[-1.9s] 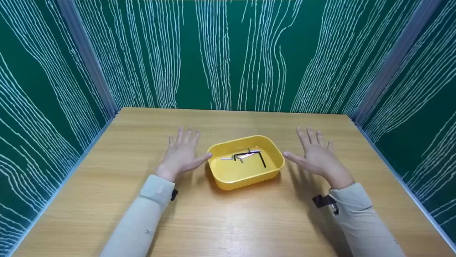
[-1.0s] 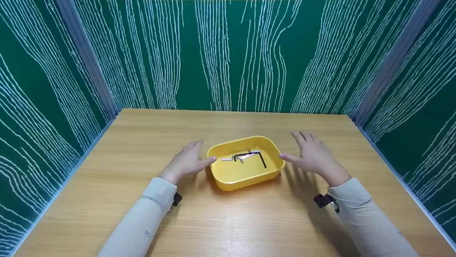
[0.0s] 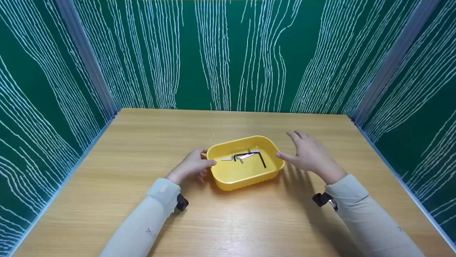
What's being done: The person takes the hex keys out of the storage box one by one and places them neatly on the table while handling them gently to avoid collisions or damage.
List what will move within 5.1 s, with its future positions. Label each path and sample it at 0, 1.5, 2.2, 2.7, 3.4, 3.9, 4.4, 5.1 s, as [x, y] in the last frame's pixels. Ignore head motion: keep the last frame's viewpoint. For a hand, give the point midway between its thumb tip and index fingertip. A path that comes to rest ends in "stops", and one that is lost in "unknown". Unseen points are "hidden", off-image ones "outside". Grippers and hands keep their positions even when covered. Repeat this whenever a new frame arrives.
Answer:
right hand: [291, 141] [278, 139] [271, 146] [268, 150] [268, 155] stops

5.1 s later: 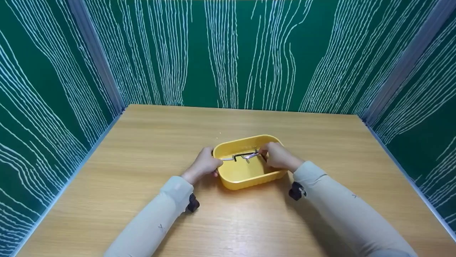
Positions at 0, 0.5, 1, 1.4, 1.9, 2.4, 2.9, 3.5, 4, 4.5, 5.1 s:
black hex key: [265, 158] [263, 159] [260, 160] [258, 161] [258, 161] [260, 152] [267, 141] [278, 132] [291, 126] [306, 126] [321, 132]
right hand: [274, 158] [273, 156] [271, 161] [269, 162] [269, 161] [271, 152] [279, 142] [289, 134] [302, 128] [317, 128] [332, 134]

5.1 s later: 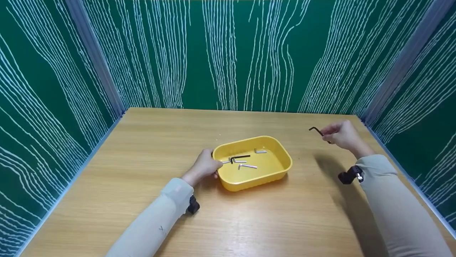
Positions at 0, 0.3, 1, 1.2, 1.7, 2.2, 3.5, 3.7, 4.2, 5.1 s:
black hex key: [320, 133] [324, 137] [328, 149] [327, 152] [327, 156] stops
right hand: [330, 134] [334, 139] [339, 151] [339, 153] [339, 157] [338, 158] [328, 138] [325, 136] [318, 133] [307, 133]

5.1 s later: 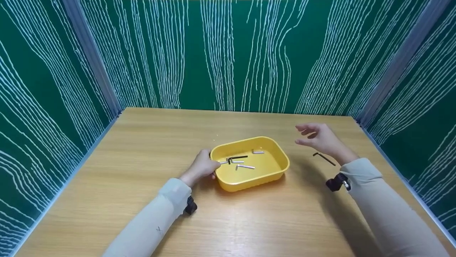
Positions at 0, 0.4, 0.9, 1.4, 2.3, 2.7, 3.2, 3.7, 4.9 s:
right hand: [304, 133] [298, 133] [288, 134] [277, 137] [260, 144] [256, 149] [253, 155] [250, 162] [259, 162]

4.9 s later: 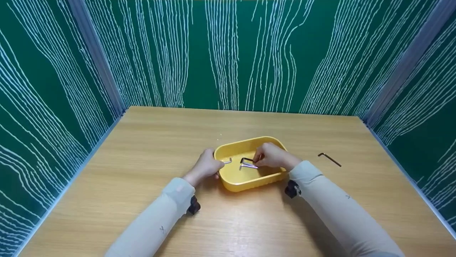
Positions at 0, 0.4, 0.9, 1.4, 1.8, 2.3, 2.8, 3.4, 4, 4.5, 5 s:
black hex key: [250, 160] [250, 160] [250, 162] [251, 159] [251, 156] [255, 150] [259, 145] [268, 140] [279, 139] [289, 141] [301, 143]
right hand: [263, 162] [262, 161] [263, 163] [262, 160] [264, 157] [267, 152] [273, 147] [281, 142] [292, 142] [302, 143] [314, 146]

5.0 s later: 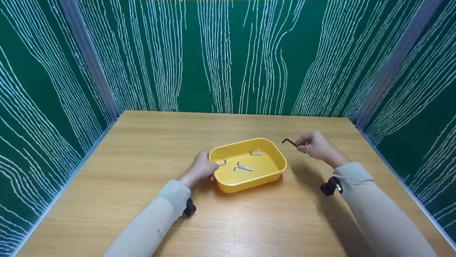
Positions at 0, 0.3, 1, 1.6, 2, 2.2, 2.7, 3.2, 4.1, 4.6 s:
black hex key: [293, 143] [299, 146] [309, 152] [314, 158] [317, 161] stops
right hand: [306, 146] [312, 149] [321, 155] [327, 159] [329, 164] [330, 164] [331, 165] [330, 165] [331, 153] [326, 147]

